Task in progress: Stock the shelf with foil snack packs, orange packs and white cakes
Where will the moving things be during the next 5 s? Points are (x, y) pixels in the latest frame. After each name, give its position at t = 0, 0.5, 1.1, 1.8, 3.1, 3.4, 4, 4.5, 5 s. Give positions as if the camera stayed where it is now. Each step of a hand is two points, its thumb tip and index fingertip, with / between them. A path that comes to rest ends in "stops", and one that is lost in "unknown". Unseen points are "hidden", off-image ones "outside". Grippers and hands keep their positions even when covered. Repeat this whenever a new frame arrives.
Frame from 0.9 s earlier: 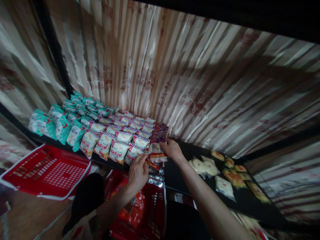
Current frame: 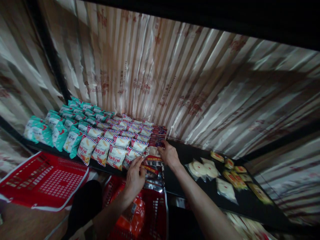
left hand: (141, 167)/(144, 158) (145, 171)/(149, 160) (146, 164)/(149, 159) (145, 163)/(148, 158) (135, 159)/(137, 152) (137, 160)/(139, 152) (143, 172)/(149, 162) (152, 176)/(156, 163) (155, 178)/(157, 162)
right hand: (160, 147)/(161, 141) (161, 148)/(162, 144) (162, 149)/(162, 145) (152, 162)/(146, 155) (148, 163)/(144, 157) (147, 164)/(143, 156) (163, 151)/(160, 143) (164, 141)/(161, 137) (165, 132)/(165, 129)

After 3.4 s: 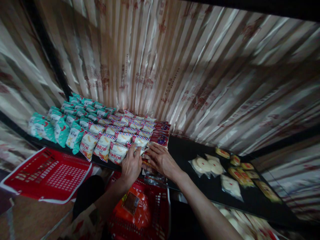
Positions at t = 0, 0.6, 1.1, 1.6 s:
left hand: (139, 157)/(141, 148) (145, 168)/(152, 159) (155, 173)/(158, 160) (158, 175)/(160, 159)
right hand: (149, 161)/(146, 152) (166, 147)/(163, 139) (167, 137)/(164, 133) (168, 128)/(168, 125)

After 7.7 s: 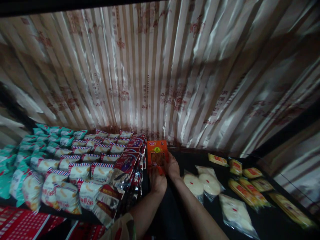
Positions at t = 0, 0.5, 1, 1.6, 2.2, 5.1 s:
left hand: (160, 174)/(158, 167) (163, 177)/(159, 166) (163, 182)/(159, 170) (165, 184)/(160, 169) (159, 197)/(165, 180) unknown
right hand: (165, 159)/(166, 152) (166, 154)/(165, 147) (167, 161)/(165, 156) (166, 156)/(164, 150) (154, 151)/(152, 146) outside

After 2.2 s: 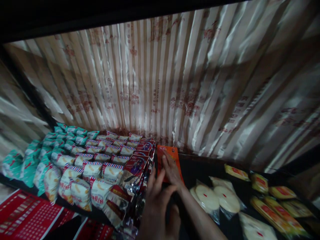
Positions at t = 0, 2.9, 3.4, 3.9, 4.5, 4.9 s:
orange snack stick pack: hidden hidden outside outside outside (170, 173)
right hand: (164, 157)/(162, 151) outside outside outside outside/(186, 231) (178, 171)/(177, 172)

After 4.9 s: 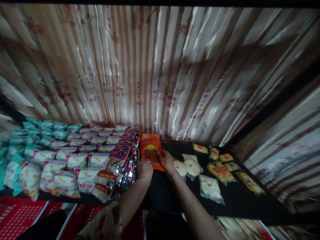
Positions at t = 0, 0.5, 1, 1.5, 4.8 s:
left hand: (147, 160)/(145, 153) (150, 161)/(146, 154) (152, 163)/(146, 156) (153, 164)/(149, 155) unknown

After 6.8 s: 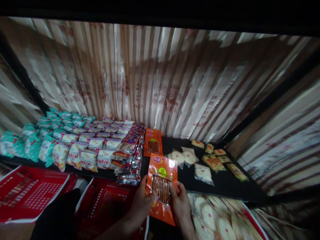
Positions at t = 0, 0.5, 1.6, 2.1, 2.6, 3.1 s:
orange snack stick pack: (162, 188) (158, 154) (153, 150) stops
left hand: (151, 194)/(147, 176) (156, 168)/(156, 157) (157, 165)/(156, 156) stops

